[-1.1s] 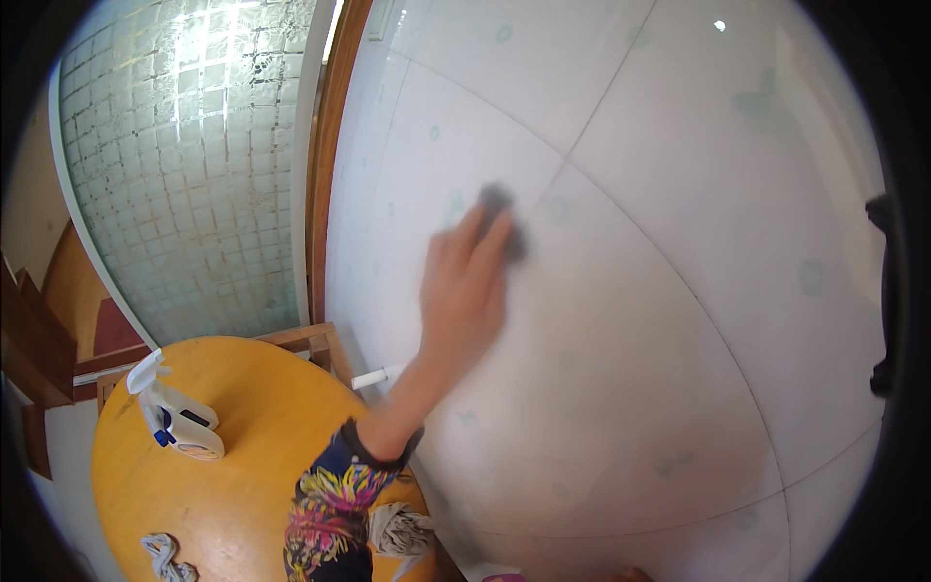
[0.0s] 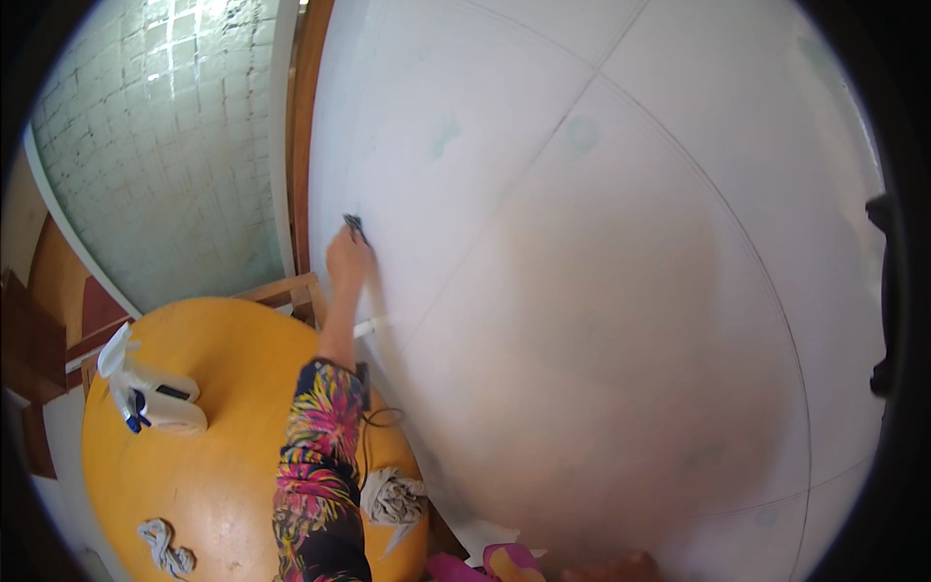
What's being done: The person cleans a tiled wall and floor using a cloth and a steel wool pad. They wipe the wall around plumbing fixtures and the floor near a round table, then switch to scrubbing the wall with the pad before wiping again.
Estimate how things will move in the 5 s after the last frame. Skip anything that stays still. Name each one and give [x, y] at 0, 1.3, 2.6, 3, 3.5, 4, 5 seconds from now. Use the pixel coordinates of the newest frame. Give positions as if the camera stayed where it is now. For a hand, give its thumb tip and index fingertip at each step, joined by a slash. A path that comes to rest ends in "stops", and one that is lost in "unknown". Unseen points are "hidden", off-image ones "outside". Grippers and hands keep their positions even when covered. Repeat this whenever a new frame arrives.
dark steel wool pad: [354, 226] [378, 443] [284, 491] stops
beige striped cloth: [393, 498] [393, 498] [393, 498] [380, 493] [429, 411] [670, 460] [724, 541]
left hand: [357, 230]/[353, 232] [373, 425]/[375, 418] [296, 499]/[285, 480] [388, 506]/[394, 485] [402, 409]/[393, 388] [647, 491]/[669, 473] [696, 562]/[728, 549]
right hand: outside/[573, 571] [575, 571]/[570, 578] outside outside outside outside outside

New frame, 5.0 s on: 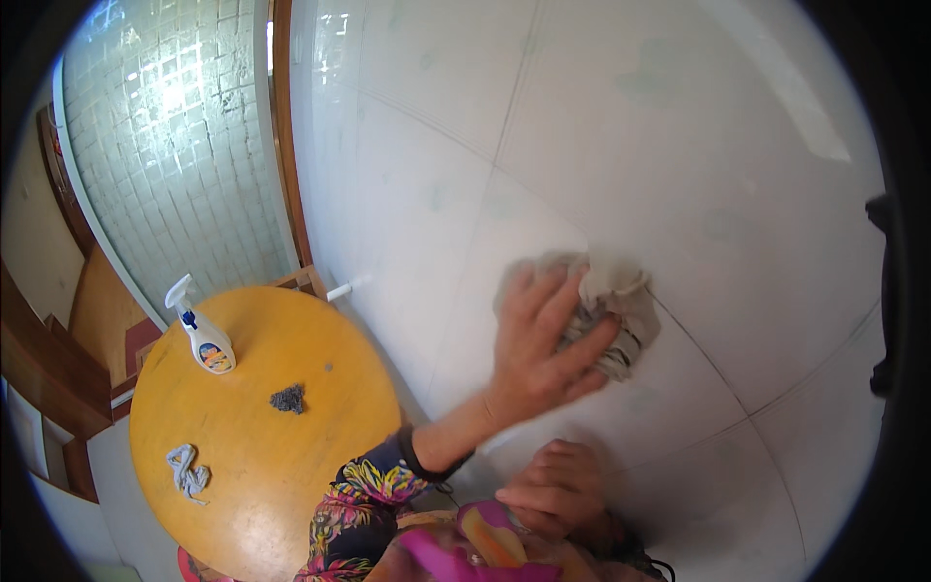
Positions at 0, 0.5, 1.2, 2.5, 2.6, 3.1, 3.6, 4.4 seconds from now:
beige striped cloth: [594, 313] [441, 262] outside outside outside outside [321, 132] outside
left hand: [597, 365]/[606, 321] [464, 279]/[452, 264] outside outside outside outside [327, 143]/[316, 127] [406, 2]/outside
right hand: [510, 502]/[502, 489] [567, 507]/[565, 507] [563, 457]/[562, 456] [509, 420]/[524, 401] [506, 424]/[525, 404] [530, 421]/[526, 409] [493, 437]/[492, 422] [511, 425]/[508, 412]

